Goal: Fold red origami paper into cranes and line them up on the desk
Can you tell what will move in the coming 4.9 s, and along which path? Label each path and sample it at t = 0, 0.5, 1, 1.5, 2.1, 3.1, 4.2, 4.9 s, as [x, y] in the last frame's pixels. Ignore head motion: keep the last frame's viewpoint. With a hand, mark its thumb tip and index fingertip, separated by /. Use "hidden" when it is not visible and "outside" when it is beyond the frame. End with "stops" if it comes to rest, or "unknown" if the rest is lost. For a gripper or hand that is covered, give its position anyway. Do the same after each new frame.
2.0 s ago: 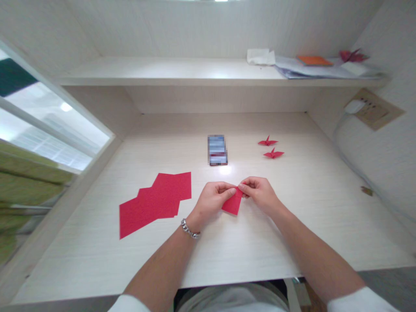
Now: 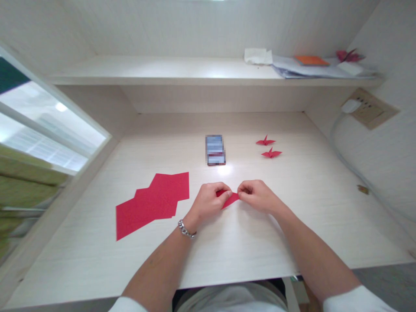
partly folded red origami paper: [229, 199] [228, 199] [241, 191] [226, 181] [229, 182] [232, 197] stops
left hand: [231, 193]/[234, 197] [230, 191]/[233, 196] [223, 192]/[225, 196] [229, 184]/[227, 181] [235, 190]/[233, 184] [229, 189]/[229, 186] [230, 191]/[232, 190] [234, 189]/[234, 188]
right hand: [243, 196]/[239, 199] [238, 193]/[237, 196] [254, 182]/[255, 186] [240, 191]/[240, 195] [238, 182]/[232, 184] [239, 193]/[233, 186] [236, 193]/[232, 188] [237, 188]/[238, 179]

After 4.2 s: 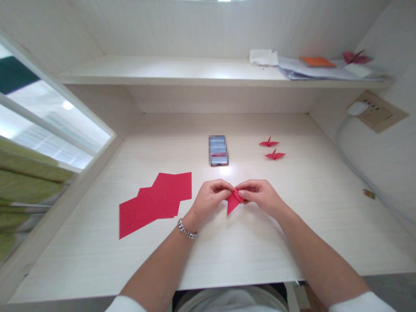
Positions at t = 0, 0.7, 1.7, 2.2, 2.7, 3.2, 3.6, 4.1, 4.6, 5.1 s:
left hand: [232, 192]/[235, 191] [237, 191]/[237, 190] [240, 194]/[240, 195] [241, 195]/[240, 196] [240, 195]/[239, 195] [240, 195]/[238, 195] [239, 194]/[238, 195] [240, 193]/[239, 196] [239, 194]/[238, 197] [236, 189]/[237, 182]
right hand: [239, 194]/[235, 189] [240, 189]/[241, 180] [240, 188]/[246, 183] [241, 188]/[247, 184] [242, 188]/[245, 184] [244, 184]/[245, 181] [239, 188]/[239, 189] [240, 188]/[240, 190] [239, 189]/[239, 190] [240, 185]/[241, 188]

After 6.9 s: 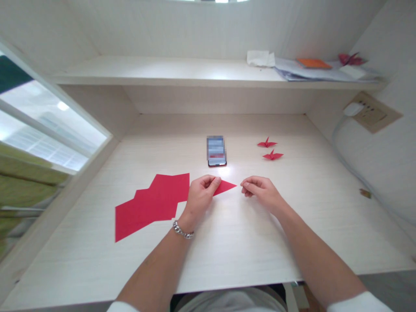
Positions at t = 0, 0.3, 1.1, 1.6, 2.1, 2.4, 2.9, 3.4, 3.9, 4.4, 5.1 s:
partly folded red origami paper: [224, 186] [227, 189] [237, 209] [238, 208] [239, 209] [239, 204] [235, 196] [236, 190] [236, 189] [236, 190] [240, 187]
left hand: [221, 179]/[221, 185] [226, 182]/[227, 188] [231, 201]/[235, 204] [228, 202]/[232, 205] [229, 204]/[233, 208] [230, 197]/[233, 199] [233, 191]/[232, 185] [240, 199]/[238, 185] [239, 195]/[237, 183] [239, 195]/[237, 182] [241, 199]/[238, 179]
right hand: [244, 185]/[242, 187] [238, 189]/[238, 191] [243, 199]/[243, 202] [244, 198]/[246, 201] [245, 198]/[246, 200] [245, 195]/[247, 199] [242, 182]/[245, 189] [242, 180]/[242, 187] [238, 190]/[237, 185] [238, 189]/[236, 186] [243, 189]/[238, 185]

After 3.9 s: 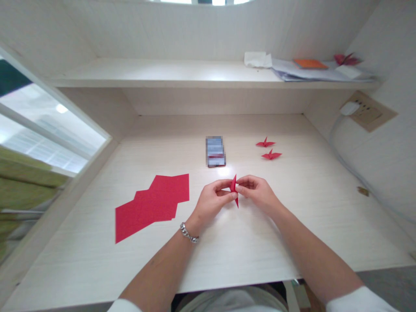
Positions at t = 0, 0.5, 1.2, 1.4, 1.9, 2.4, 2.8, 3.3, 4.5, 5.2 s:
left hand: [238, 195]/[236, 183] [238, 195]/[236, 182] [240, 199]/[236, 179] [229, 183]/[231, 177] [234, 189]/[235, 186] [233, 189]/[233, 189] [226, 179]/[233, 190] [229, 184]/[227, 183] [234, 189]/[236, 184] [235, 188]/[236, 186]

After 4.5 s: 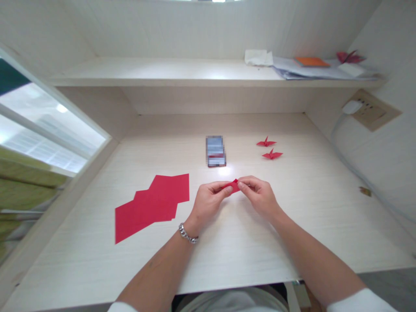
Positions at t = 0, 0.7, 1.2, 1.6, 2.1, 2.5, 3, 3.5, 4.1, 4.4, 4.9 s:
partly folded red origami paper: [233, 186] [233, 188] [233, 190] [234, 193] [233, 194] [232, 195] [232, 196] [233, 199] stops
right hand: [240, 185]/[236, 185] [238, 186]/[236, 186] [237, 187]/[236, 184] [237, 188]/[233, 184] [237, 189]/[232, 184] [236, 190]/[232, 185] [236, 190]/[233, 186] [235, 192]/[238, 190] stops

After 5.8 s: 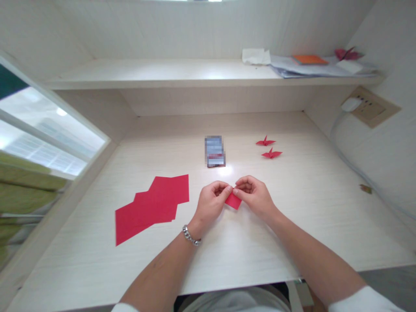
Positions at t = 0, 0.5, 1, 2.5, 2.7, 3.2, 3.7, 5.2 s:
partly folded red origami paper: [233, 199] [232, 191] [229, 186] [232, 188] [228, 185] [231, 182] [232, 191] [230, 187]
left hand: [233, 188]/[233, 190] [229, 183]/[228, 185] [223, 179]/[223, 182] [226, 181]/[225, 183] [223, 179]/[222, 181] [233, 186]/[230, 184] [232, 186]/[229, 187] [228, 182]/[229, 188]
right hand: [233, 192]/[237, 186] [238, 183]/[244, 180] [229, 186]/[230, 191] [222, 199]/[225, 203] [225, 193]/[225, 198] [232, 186]/[233, 193] [234, 186]/[237, 190] [233, 190]/[236, 193]

